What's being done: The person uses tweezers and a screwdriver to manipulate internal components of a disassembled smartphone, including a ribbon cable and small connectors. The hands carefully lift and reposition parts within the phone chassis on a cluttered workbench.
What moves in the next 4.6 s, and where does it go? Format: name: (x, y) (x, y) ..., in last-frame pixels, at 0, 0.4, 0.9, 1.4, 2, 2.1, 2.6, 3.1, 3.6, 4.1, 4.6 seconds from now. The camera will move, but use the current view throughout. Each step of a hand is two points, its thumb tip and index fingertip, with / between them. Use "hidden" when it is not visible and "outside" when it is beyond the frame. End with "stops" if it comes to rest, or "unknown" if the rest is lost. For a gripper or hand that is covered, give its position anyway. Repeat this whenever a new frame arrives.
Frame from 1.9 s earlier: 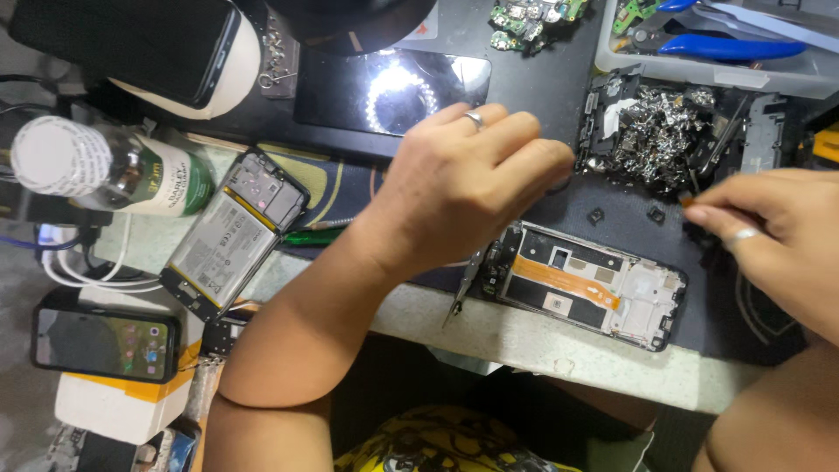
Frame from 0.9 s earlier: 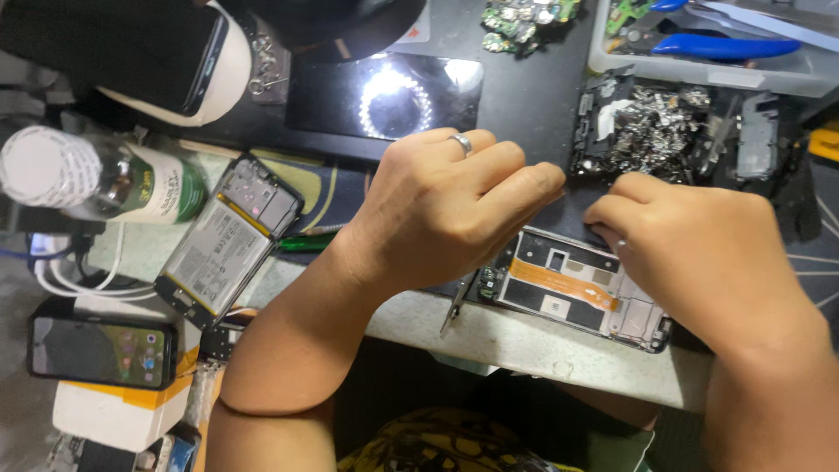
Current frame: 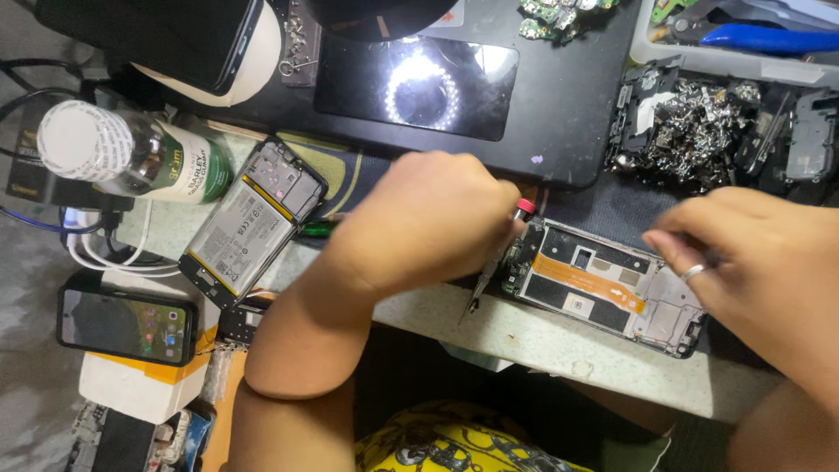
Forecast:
red-capped precision screwdriver: (496, 256) (471, 306) (537, 239) (494, 227) hidden hidden hidden hidden hidden hidden hidden
left hand: (509, 228)/(476, 226) (517, 220)/(526, 196) (537, 253)/(570, 218) (510, 235)/(530, 217) (531, 239)/(551, 224) (526, 237)/(548, 227) (544, 260)/(557, 256) (551, 261)/(576, 256) (555, 255)/(582, 253) (574, 270)/(607, 266) (582, 256)/(579, 233)
right hand: (645, 238)/(661, 231) (629, 260)/(612, 241) (834, 157)/(809, 152) outside/(823, 133) (665, 218)/(658, 194) (606, 243)/(606, 218) (621, 254)/(604, 229) (616, 252)/(608, 237) (617, 251)/(609, 238) (608, 244)/(599, 232) (611, 246)/(602, 234)

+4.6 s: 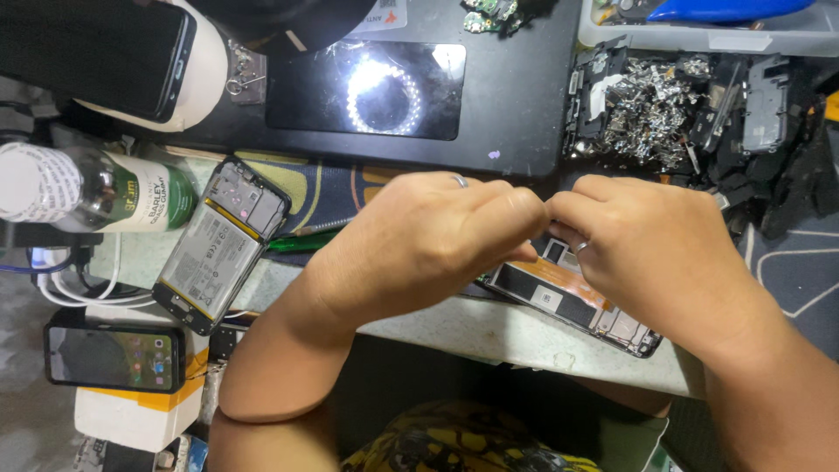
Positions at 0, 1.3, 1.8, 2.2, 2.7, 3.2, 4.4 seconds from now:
left hand: (526, 253)/(518, 230) (523, 256)/(547, 238) (525, 242)/(562, 218) (513, 246)/(556, 212) (516, 232)/(524, 221) (516, 237)/(522, 231) (510, 278)/(522, 275)
right hand: (573, 234)/(562, 223) (593, 235)/(575, 224) (584, 239)/(570, 229) (580, 236)/(557, 227) (538, 252)/(533, 238) (546, 249)/(549, 234) (548, 241)/(534, 218)

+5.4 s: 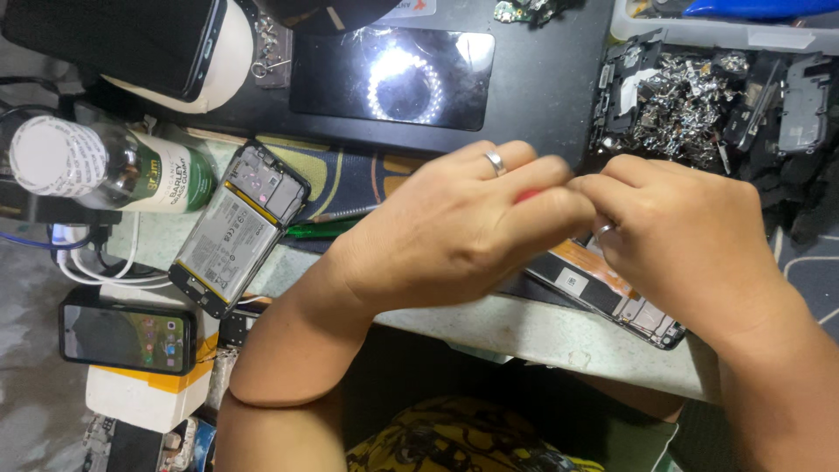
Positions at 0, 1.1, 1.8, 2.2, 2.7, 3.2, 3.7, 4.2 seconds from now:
open phone chassis: (594, 271) (599, 268) (611, 274) (601, 276) (596, 280) (593, 269) (593, 269) (579, 279)
red-capped precision screwdriver: (527, 197) (525, 191) (528, 184) (514, 190) (501, 194) (497, 192) (470, 193) (441, 195)
left hand: (557, 231)/(575, 216) (554, 237)/(575, 219) (567, 237)/(585, 201) (543, 235)/(584, 207) (549, 225)/(566, 205) (537, 224)/(567, 199) (539, 215)/(551, 198) (494, 231)/(504, 220)
right hand: (601, 211)/(583, 197) (588, 210)/(586, 203) (557, 236)/(581, 224) (574, 228)/(596, 226) (558, 242)/(579, 230) (593, 211)/(577, 196) (600, 207)/(575, 187) (536, 255)/(534, 233)

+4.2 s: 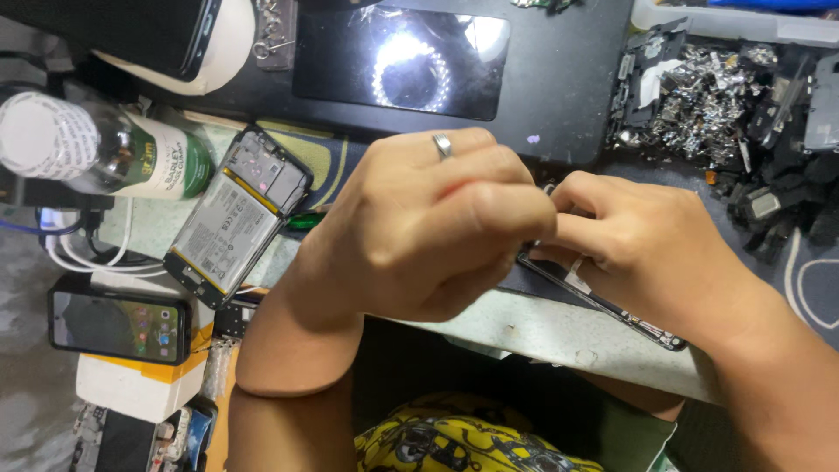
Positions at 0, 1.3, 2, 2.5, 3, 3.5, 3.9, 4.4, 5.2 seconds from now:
open phone chassis: (596, 282) (590, 282) (590, 298) (592, 300) (596, 300) (597, 299) stops
red-capped precision screwdriver: (459, 191) (447, 275) stops
metal tweezers: hidden (462, 217) (454, 213) (451, 221) (450, 284) (460, 300) (493, 303) stops
left hand: (511, 230)/(526, 220) (402, 268)/(413, 243) (397, 259)/(406, 233) (400, 251)/(404, 229) (392, 309)/(413, 285) (414, 347)/(422, 321) (461, 360)/(467, 331) (448, 367)/(452, 339) (460, 347)/(459, 331)
right hand: (544, 255)/(544, 233) (602, 220)/(587, 206) (550, 254)/(552, 222) (549, 252)/(552, 227) (549, 249)/(546, 219) (549, 252)/(544, 217) (548, 255)/(542, 214) (552, 258)/(535, 233) (547, 257)/(537, 226)

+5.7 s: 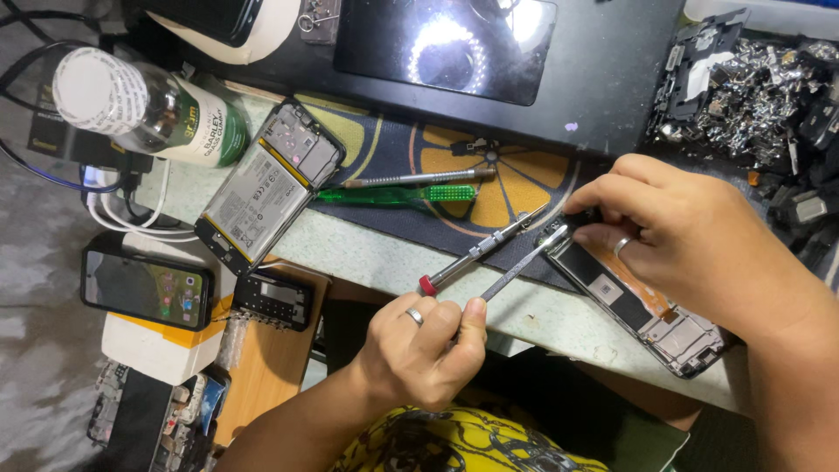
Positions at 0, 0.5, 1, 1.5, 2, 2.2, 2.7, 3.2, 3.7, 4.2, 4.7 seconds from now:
open phone chassis: (632, 288) (650, 276) stops
metal tweezers: (514, 271) (483, 216) (533, 192) hidden hidden hidden hidden hidden hidden hidden hidden
black speaker module: hidden (582, 206) (626, 195) (630, 162) (607, 162) (608, 157) (656, 135) (682, 135) hidden hidden hidden
left hand: (472, 313)/(476, 307) (431, 255)/(440, 230) (486, 218)/(494, 195) (580, 132)/(600, 116) (596, 127)/(600, 120) (608, 121)/(615, 106) (623, 121)/(641, 89) (637, 217)/(635, 219) (614, 210)/(667, 183) (616, 206)/(673, 170) (612, 174)/(654, 144)
right hand: (580, 239)/(573, 209) (595, 214)/(589, 194) (638, 187)/(633, 177) (669, 162)/(651, 137) (624, 194)/(618, 165) (622, 189)/(622, 171) (678, 145)/(660, 129) (704, 119)/(714, 86) outside outside (694, 305)/(688, 270)

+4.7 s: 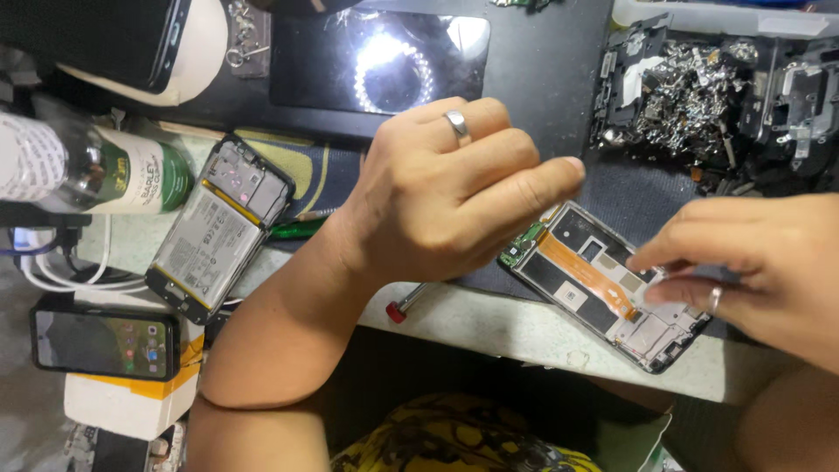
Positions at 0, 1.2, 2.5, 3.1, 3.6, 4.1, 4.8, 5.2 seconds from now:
open phone chassis: (604, 286) (603, 275) (621, 319) (601, 303) (593, 298) (578, 293) (599, 311) (599, 286)
orange ribbon cable: (586, 274) (595, 266) (604, 289) hidden hidden (534, 272) (544, 293) (547, 267)
left hand: (542, 192)/(572, 164) (534, 247)/(528, 243) (587, 309)/(588, 275) (561, 297)/(554, 276) (529, 325)/(535, 311) (511, 268)/(518, 256) (569, 343)/(559, 272) (539, 293)/(534, 270)
right hand: (651, 294)/(642, 261) (655, 312)/(655, 295) (651, 307)/(621, 274) (610, 288)/(604, 265) (578, 297)/(584, 257) (627, 295)/(586, 273) (619, 282)/(585, 264) (655, 252)/(639, 230)

